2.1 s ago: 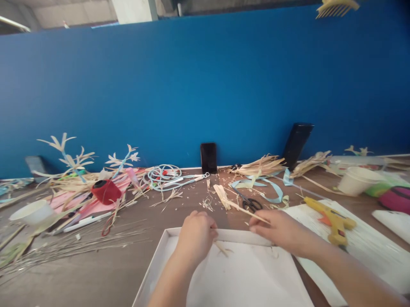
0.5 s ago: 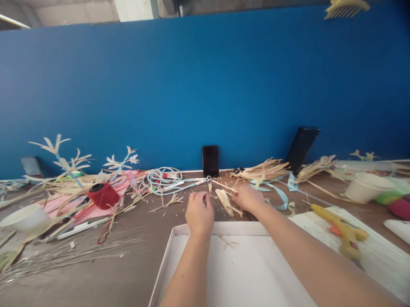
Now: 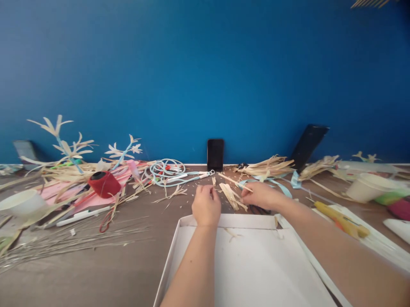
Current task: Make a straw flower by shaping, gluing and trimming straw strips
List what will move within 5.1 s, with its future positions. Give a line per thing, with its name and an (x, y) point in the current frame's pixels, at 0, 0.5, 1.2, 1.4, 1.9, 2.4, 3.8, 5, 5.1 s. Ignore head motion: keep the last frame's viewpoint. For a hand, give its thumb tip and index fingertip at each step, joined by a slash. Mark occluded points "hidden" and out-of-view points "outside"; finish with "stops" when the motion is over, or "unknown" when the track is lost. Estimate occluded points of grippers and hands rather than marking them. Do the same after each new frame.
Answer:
thin wooden stick: (234, 182) (234, 186) (230, 177) (235, 175) (252, 166) (282, 180) (295, 189) stops
black-handled scissors: (254, 207) (254, 207) (254, 207) (254, 207) (254, 207) (254, 207) (253, 202) (240, 177) (239, 179)
small straw flower piece: hidden hidden (226, 189) (223, 187) (217, 182) (219, 182) (218, 186) (218, 182) (220, 184)
left hand: (213, 190)/(214, 188) (212, 190)/(214, 188) (227, 190)/(227, 185) (224, 187)/(226, 191) (219, 184)/(217, 187) (222, 187)/(222, 188) (222, 188)/(223, 189) (223, 185)/(220, 182) (224, 185)/(221, 184)
right hand: (243, 200)/(244, 198) (247, 202)/(248, 202) (232, 196)/(237, 196) (228, 190)/(233, 191) (241, 182)/(242, 183) (276, 190)/(276, 191) (262, 204)/(262, 204) (236, 182)/(234, 174) (233, 185)/(233, 175)

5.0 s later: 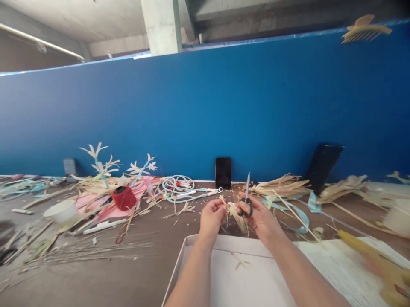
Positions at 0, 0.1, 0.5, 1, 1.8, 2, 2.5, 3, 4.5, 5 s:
black-handled scissors: (247, 198) (245, 200) (243, 201) (246, 202) (247, 203) (245, 202) (239, 203) (246, 199) (254, 196) (254, 197)
wide straw husk strip: (238, 218) (238, 218) (238, 218) (238, 218) (238, 218) (238, 218) (234, 214) (235, 206) (233, 211) (239, 212)
small straw flower piece: (224, 201) (227, 204) (232, 210) (234, 209) (225, 210) hidden hidden hidden hidden hidden
left hand: (229, 205)/(226, 201) (229, 205)/(227, 204) (234, 208)/(234, 214) (233, 212)/(233, 211) (224, 211)/(226, 211) (228, 208)/(228, 212) (228, 217)/(229, 213) (232, 209)/(231, 207) (235, 210)/(231, 217) (234, 208)/(234, 215)
right hand: (242, 203)/(240, 194) (239, 205)/(240, 195) (238, 209)/(237, 196) (240, 206)/(241, 196) (245, 211)/(243, 204) (241, 209)/(241, 200) (240, 212)/(241, 207) (241, 205)/(244, 196) (243, 202)/(245, 194) (243, 205)/(246, 197)

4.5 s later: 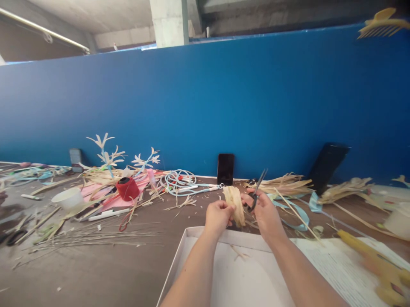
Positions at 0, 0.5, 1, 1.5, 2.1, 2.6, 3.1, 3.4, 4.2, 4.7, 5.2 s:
black-handled scissors: (256, 192) (256, 193) (252, 195) (258, 195) (248, 196) (232, 213) (229, 215) (230, 213) (232, 212) (243, 201) (242, 202)
wide straw husk strip: (234, 205) (242, 206) (240, 198) (248, 205) (230, 198) (199, 195) (196, 197) (197, 197) (205, 196) (212, 193) (224, 196)
left hand: (236, 205)/(232, 211) (235, 203)/(235, 210) (233, 200)/(234, 206) (235, 202)/(232, 212) (235, 201)/(232, 200) (210, 191)/(210, 194) (211, 191)/(212, 194) (214, 191)/(212, 192) (216, 192)/(213, 190) (223, 194)/(220, 192) (231, 200)/(229, 198)
right hand: (245, 197)/(247, 189) (244, 200)/(247, 193) (242, 201)/(245, 195) (248, 199)/(250, 192) (240, 200)/(241, 194) (225, 217)/(224, 210) (222, 219)/(221, 210) (222, 217)/(221, 210) (224, 217)/(223, 211) (236, 205)/(235, 196) (236, 209)/(235, 197)

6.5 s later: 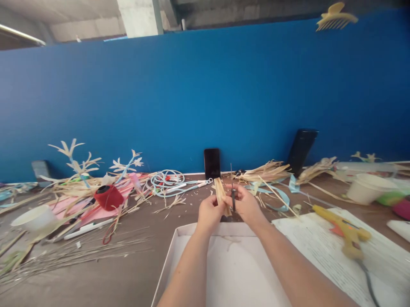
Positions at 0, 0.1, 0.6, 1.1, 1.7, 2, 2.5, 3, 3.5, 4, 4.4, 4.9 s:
black-handled scissors: (233, 190) (234, 191) (240, 188) (245, 187) (219, 207) stops
wide straw husk strip: (221, 194) (224, 195) (226, 196) (226, 197) (191, 192) (193, 191) (195, 187) (197, 184) (197, 184) (196, 185) stops
left hand: (227, 200)/(228, 201) (228, 201)/(229, 203) (235, 207)/(233, 207) (232, 205)/(230, 204) (202, 187)/(198, 186) (202, 188)/(201, 187) (203, 188)/(203, 188) (204, 189)/(203, 187) (204, 189)/(204, 188) (204, 189)/(204, 188) (204, 189)/(204, 188) (206, 191)/(207, 190)
right hand: (223, 198)/(227, 186) (225, 198)/(228, 187) (231, 192)/(231, 184) (235, 188)/(235, 184) (214, 211)/(212, 205) (213, 211)/(213, 206) (214, 211)/(214, 205) (214, 213)/(213, 206) stops

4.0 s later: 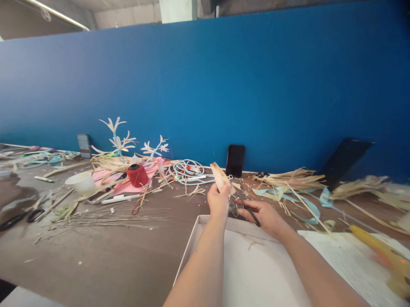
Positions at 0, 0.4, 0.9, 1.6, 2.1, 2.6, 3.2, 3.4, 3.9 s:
black-handled scissors: (245, 206) (245, 206) (245, 206) (246, 206) (249, 202) (251, 201) stops
wide straw husk strip: (221, 178) (221, 179) (224, 180) (226, 182) (233, 181) (236, 182) stops
left hand: (229, 183)/(227, 182) (229, 183)/(228, 183) (231, 186)/(231, 185) (233, 186)/(232, 187) (238, 189)/(238, 190) (241, 191)/(240, 191) (237, 187)/(236, 189) (237, 187)/(235, 190) (234, 185)/(233, 188)
right hand: (239, 210)/(235, 204) (238, 211)/(235, 203) (239, 211)/(235, 203) (240, 211)/(235, 205) (243, 207)/(238, 201) (245, 205)/(239, 198) (247, 205)/(241, 199) stops

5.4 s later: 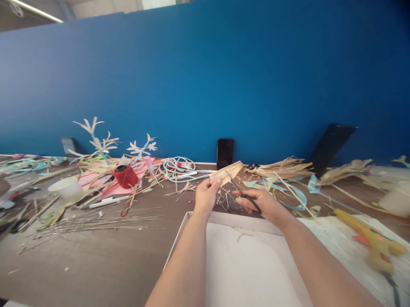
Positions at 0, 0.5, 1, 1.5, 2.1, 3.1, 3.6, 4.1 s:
black-handled scissors: (242, 194) (245, 193) (241, 196) (235, 199) stops
wide straw husk strip: (226, 174) (228, 178) (221, 173) (211, 173) (212, 174) (215, 176) (216, 176) (217, 179)
left hand: (220, 179)/(221, 182) (229, 190)/(228, 191) (229, 186)/(226, 186) (222, 181)/(220, 181) (222, 181)/(221, 182) (226, 185)/(225, 185) (218, 178)/(218, 182) (218, 180)/(217, 186)
right hand: (237, 198)/(232, 193) (240, 198)/(235, 192) (237, 200)/(231, 195) (230, 205)/(226, 197) stops

